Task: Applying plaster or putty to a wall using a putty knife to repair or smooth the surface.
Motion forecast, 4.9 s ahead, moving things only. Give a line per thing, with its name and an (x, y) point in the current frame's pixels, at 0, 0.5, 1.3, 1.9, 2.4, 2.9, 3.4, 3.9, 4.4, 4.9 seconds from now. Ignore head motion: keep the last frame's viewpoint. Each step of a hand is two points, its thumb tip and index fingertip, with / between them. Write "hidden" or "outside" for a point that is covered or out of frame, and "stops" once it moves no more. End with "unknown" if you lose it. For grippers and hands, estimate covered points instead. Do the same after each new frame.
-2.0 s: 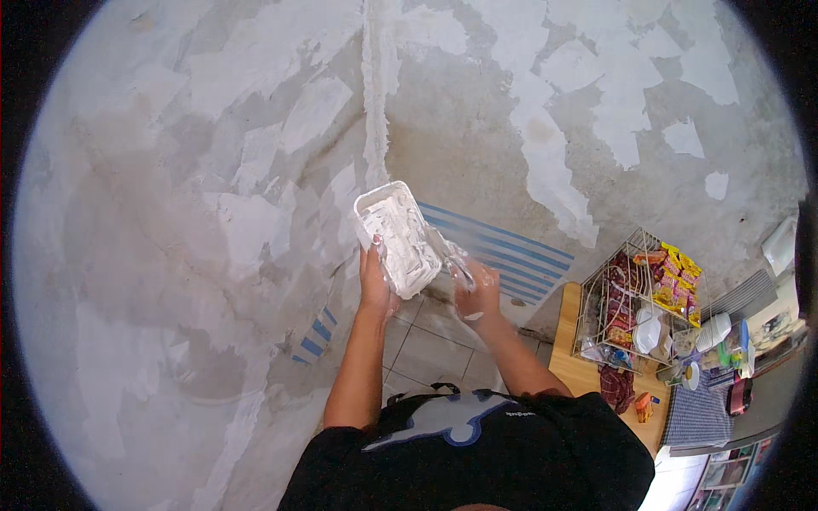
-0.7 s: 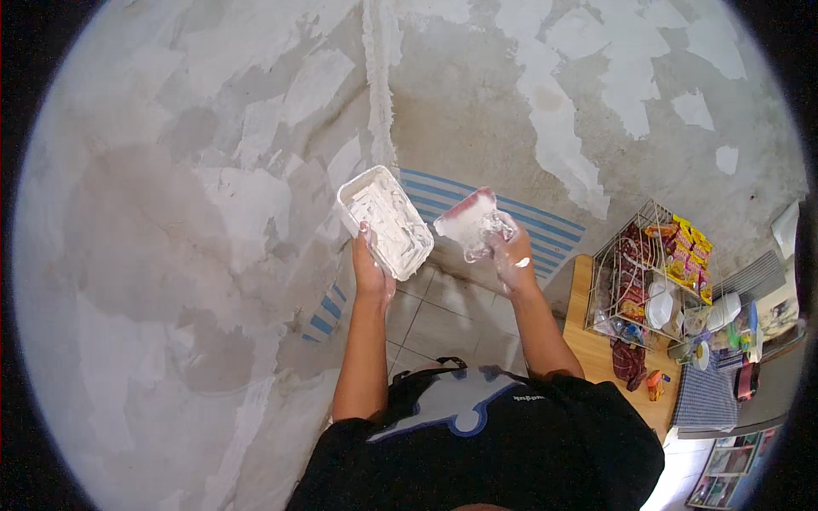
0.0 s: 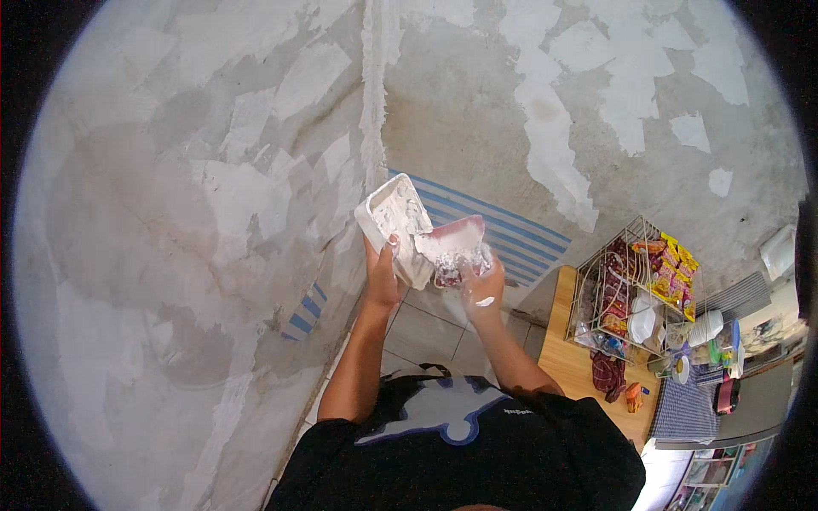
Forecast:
white rectangular plastic tub of putty: (397, 229) (408, 238) (389, 256) (367, 257) (359, 258) (368, 275) (380, 272) (363, 277) (364, 286) (364, 288)
red plaster-covered putty knife: (454, 247) (453, 225) (452, 221) (431, 231) (389, 238) (386, 226) (394, 223) (384, 239) (379, 225) (385, 227)
left hand: (388, 236)/(381, 214) (402, 245)/(386, 220) (364, 249)/(385, 241) (348, 255)/(365, 252) (345, 254)/(358, 255) (351, 271)/(362, 277) (359, 270)/(369, 276) (349, 272)/(361, 278) (345, 281)/(357, 287) (349, 283)/(361, 287)
right hand: (462, 260)/(473, 246) (458, 239)/(466, 228) (461, 230)/(457, 217) (441, 237)/(434, 231) (405, 236)/(395, 233) (400, 228)/(390, 220) (401, 232)/(395, 225) (381, 253)/(387, 243) (372, 238)/(376, 230) (380, 237)/(385, 231)

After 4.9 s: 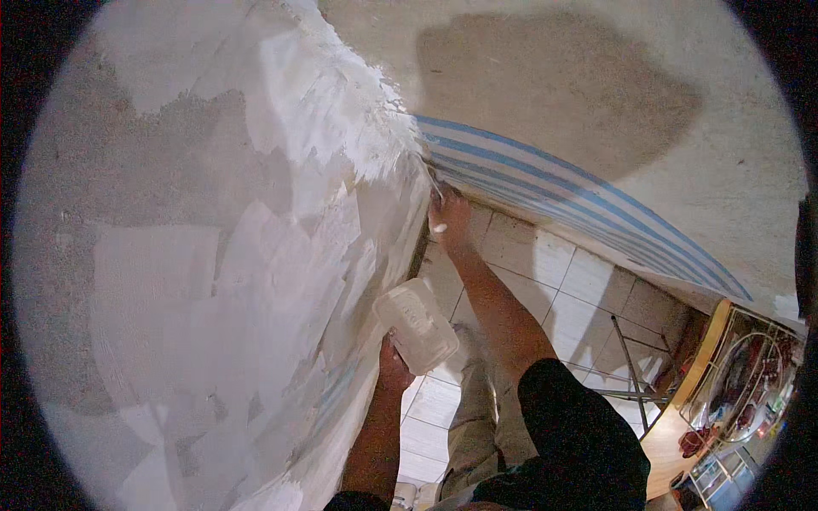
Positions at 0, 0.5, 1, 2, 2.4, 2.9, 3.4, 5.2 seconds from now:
white rectangular plastic tub of putty: (415, 326) (407, 330) (418, 324) (414, 319) (399, 328) (399, 332) (396, 334) (393, 340)
red plaster-covered putty knife: (435, 183) (427, 209) (419, 181) (437, 177) (412, 195) (401, 167) (415, 190) (414, 172)
left hand: (388, 329)/(411, 319) (382, 333)/(402, 322) (390, 331)/(412, 318) (385, 328)/(405, 314) (367, 336)/(391, 317) (370, 340)/(390, 325) (370, 340)/(391, 326) (367, 347)/(388, 333)
right hand: (429, 205)/(435, 190) (425, 219)/(429, 206) (418, 196)/(422, 184) (433, 184)/(430, 184) (418, 212)/(423, 208) (400, 197)/(402, 177) (428, 213)/(424, 193) (433, 173)/(424, 166)

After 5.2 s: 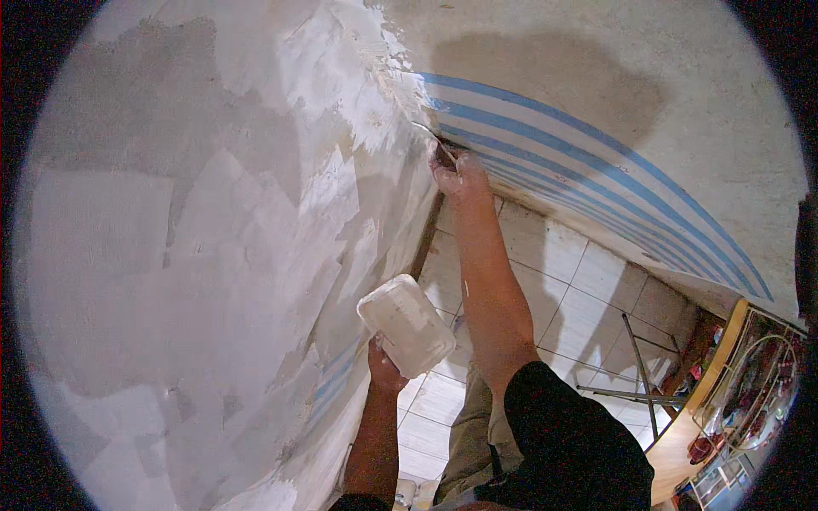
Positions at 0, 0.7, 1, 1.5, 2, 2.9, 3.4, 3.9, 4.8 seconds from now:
white rectangular plastic tub of putty: (406, 326) (425, 309) (413, 319) (415, 318) (407, 324) (418, 321) (408, 325) (421, 315) (412, 336)
red plaster-covered putty knife: (437, 143) (466, 170) (442, 147) (458, 175) (464, 174) (458, 176) (412, 213) (457, 158) (448, 139)
left hand: (377, 332)/(401, 318) (395, 315)/(420, 300) (384, 327)/(408, 312) (385, 328)/(408, 311) (376, 332)/(401, 315) (384, 327)/(408, 311) (374, 334)/(396, 317) (388, 326)/(411, 306) (373, 348)/(401, 318)
right hand: (458, 145)/(449, 137) (477, 173)/(468, 166) (466, 149)/(454, 139) (476, 176)/(469, 167) (458, 184)/(458, 183) (463, 200)/(461, 194) (425, 227)/(424, 211) (455, 173)/(456, 161) (446, 142)/(447, 141)

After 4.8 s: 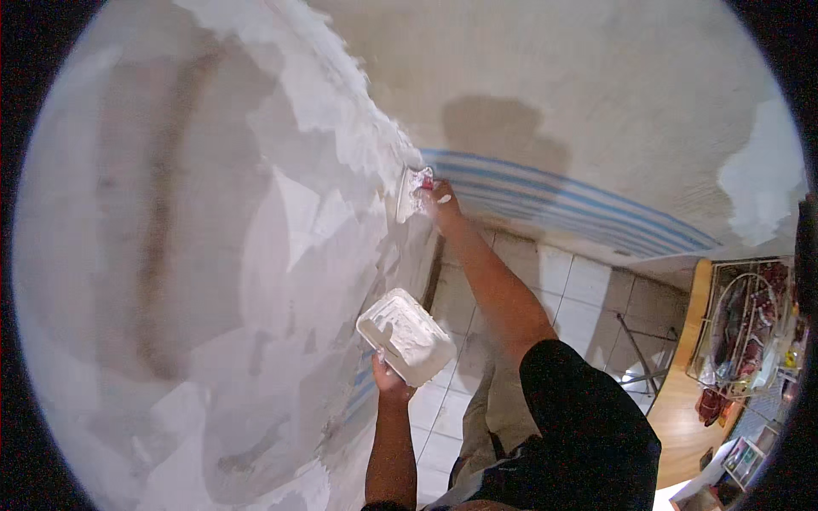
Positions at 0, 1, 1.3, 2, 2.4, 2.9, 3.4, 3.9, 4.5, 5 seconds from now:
white rectangular plastic tub of putty: (405, 337) (403, 334) (409, 332) (399, 345) (416, 326) (405, 340) (405, 351) (399, 354) (405, 344) (436, 347)
red plaster-covered putty knife: (414, 192) (434, 231) (445, 181) (412, 229) (435, 158) (401, 185) (418, 139) (390, 190) (491, 250) (500, 273)
left hand: (375, 346)/(396, 326) (374, 357)/(391, 325) (379, 356)/(395, 322) (371, 368)/(387, 330) (384, 350)/(404, 313) (375, 366)/(390, 328) (369, 383)/(386, 337) (363, 387)/(374, 341) (370, 379)/(385, 326) (395, 385)/(413, 326)
right hand: (413, 194)/(414, 193) (453, 248)/(448, 233) (444, 180)/(439, 173) (429, 245)/(426, 231) (434, 139)/(429, 139) (412, 225)/(405, 206) (408, 151)/(416, 147) (401, 225)/(401, 216) (508, 238)/(491, 223) (509, 259)/(491, 248)

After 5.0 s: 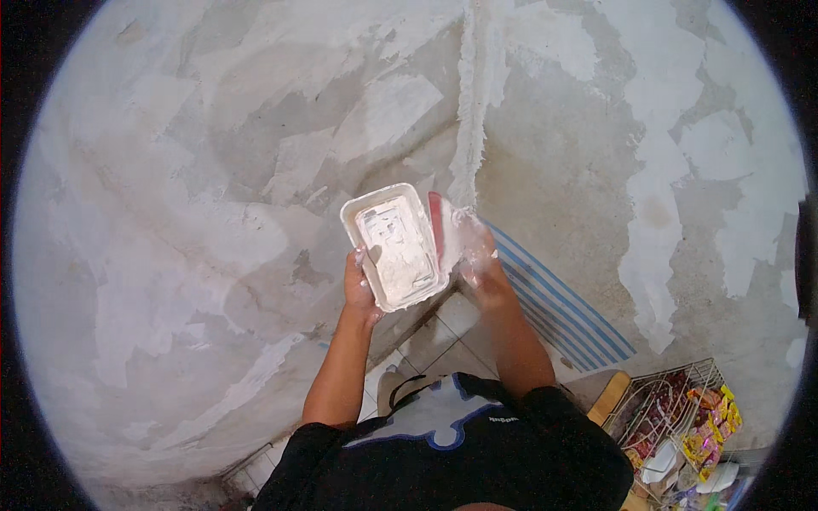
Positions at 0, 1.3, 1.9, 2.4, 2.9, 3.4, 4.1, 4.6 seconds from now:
white rectangular plastic tub of putty: (394, 247) (347, 250) (374, 245) (392, 246) (378, 253) (376, 258) (369, 263) (373, 254)
red plaster-covered putty knife: (454, 234) (436, 231) (388, 242) (398, 243) (437, 224) (474, 140) (467, 139) (487, 70)
left hand: (357, 245)/(387, 233) (313, 252)/(337, 239) (333, 244)/(364, 227) (350, 238)/(385, 223) (331, 250)/(371, 228) (332, 256)/(367, 239) (323, 259)/(357, 243) (323, 250)/(359, 227)
right hand: (462, 225)/(456, 217) (456, 228)/(450, 220) (410, 236)/(421, 212) (414, 236)/(409, 225) (458, 224)/(446, 216) (462, 158)/(459, 159) (462, 142)/(466, 151) (482, 94)/(486, 95)

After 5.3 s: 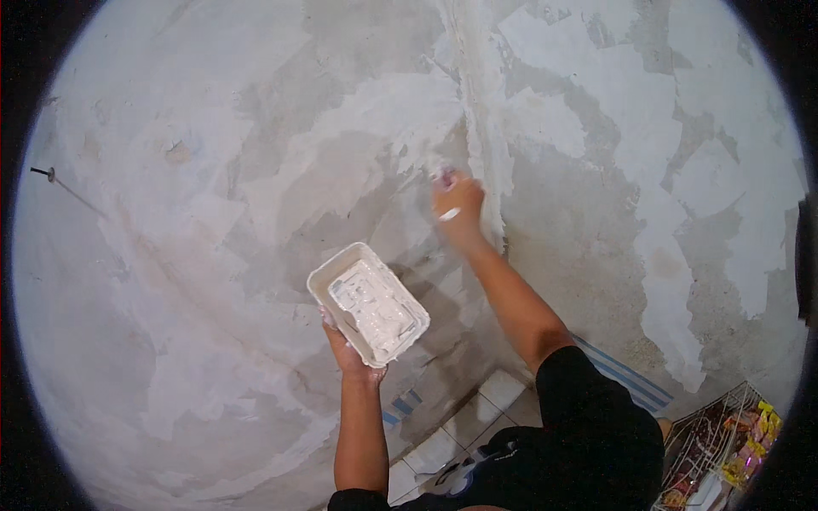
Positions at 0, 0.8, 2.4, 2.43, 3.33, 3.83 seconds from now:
red plaster-covered putty knife: (438, 170) (484, 142) (460, 212) (476, 208) (416, 260) (424, 269)
right hand: (437, 182)/(444, 183) (485, 148)/(487, 141) (454, 223)/(457, 215) (459, 220)/(462, 213) (432, 269)/(431, 258) (432, 281)/(433, 272)

